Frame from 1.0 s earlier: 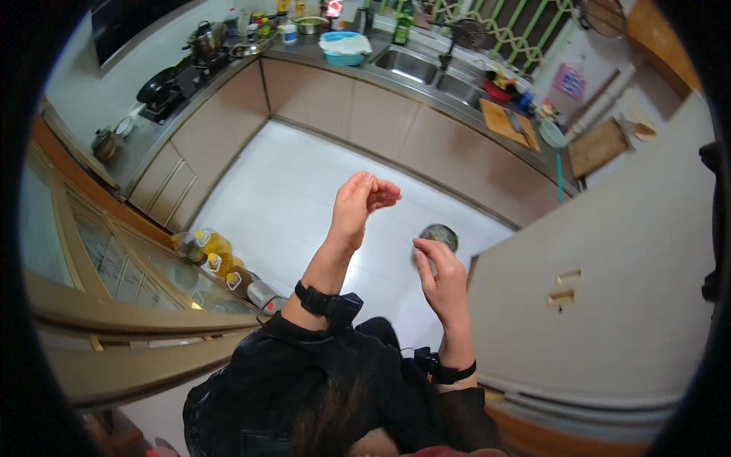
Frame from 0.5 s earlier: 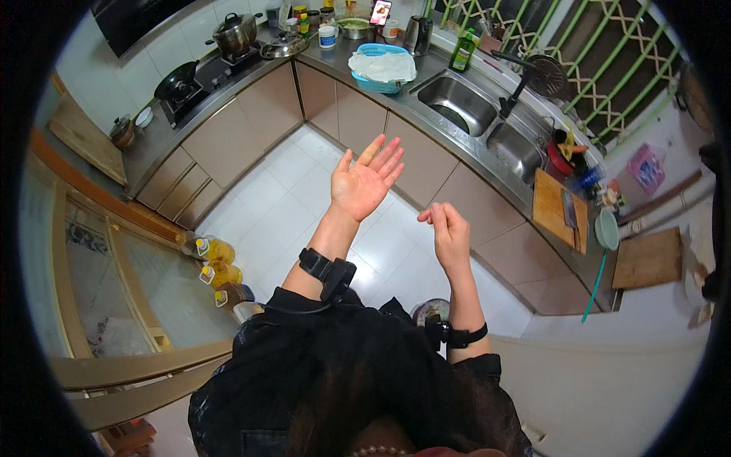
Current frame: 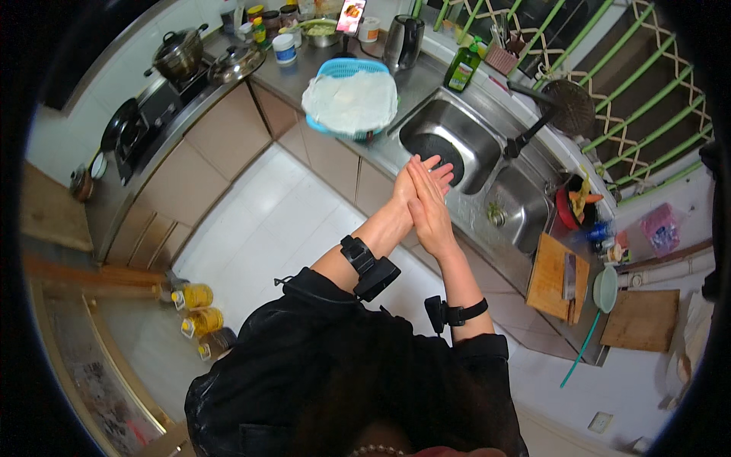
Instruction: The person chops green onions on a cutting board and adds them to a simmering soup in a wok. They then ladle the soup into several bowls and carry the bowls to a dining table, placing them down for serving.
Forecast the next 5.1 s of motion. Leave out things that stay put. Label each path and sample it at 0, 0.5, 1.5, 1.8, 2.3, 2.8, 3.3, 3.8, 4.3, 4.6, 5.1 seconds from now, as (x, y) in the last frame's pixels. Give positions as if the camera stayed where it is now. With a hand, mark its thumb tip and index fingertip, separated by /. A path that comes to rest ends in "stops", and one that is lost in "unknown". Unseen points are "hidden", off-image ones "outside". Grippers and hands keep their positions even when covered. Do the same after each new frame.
bunch of wooden chopsticks: hidden (512, 25) (527, 22) (487, 39) (426, 44) (449, 33) (449, 44) (456, 40) (417, 43) (370, 46) (322, 101)
left hand: (415, 155)/(436, 157) (446, 103)/(440, 103) (454, 60)/(454, 57) (476, 53)/(477, 38) (430, 58)/(433, 67) (453, 41)/(459, 41) (450, 55)/(456, 60) (458, 46)/(463, 52) (419, 53)/(424, 58) (371, 53)/(376, 57) (324, 109)/(331, 117)
right hand: (416, 196)/(413, 167) (484, 58)/(489, 47) (547, 14)/(548, 11) (501, 32)/(500, 29) (501, 48)/(504, 43) (520, 7)/(522, 9) (523, 47)/(527, 44) (491, 17)/(491, 21) (492, 30)/(499, 38) outside (381, 72)/(381, 79)

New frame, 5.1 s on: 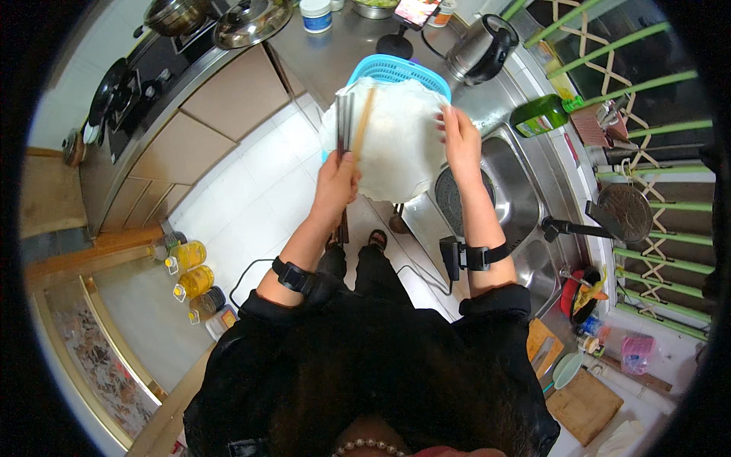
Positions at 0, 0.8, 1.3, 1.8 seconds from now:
blue plastic basket with white cloth: (391, 128) (363, 147) (215, 337) (231, 440)
bunch of wooden chopsticks: (346, 160) (279, 210) (233, 413) outside
left hand: (350, 154)/(357, 164) (302, 212)/(296, 211) (247, 412)/(246, 410) outside
right hand: (446, 110)/(441, 112) (410, 181)/(413, 180) (241, 345)/(246, 342) (220, 437)/(222, 434)

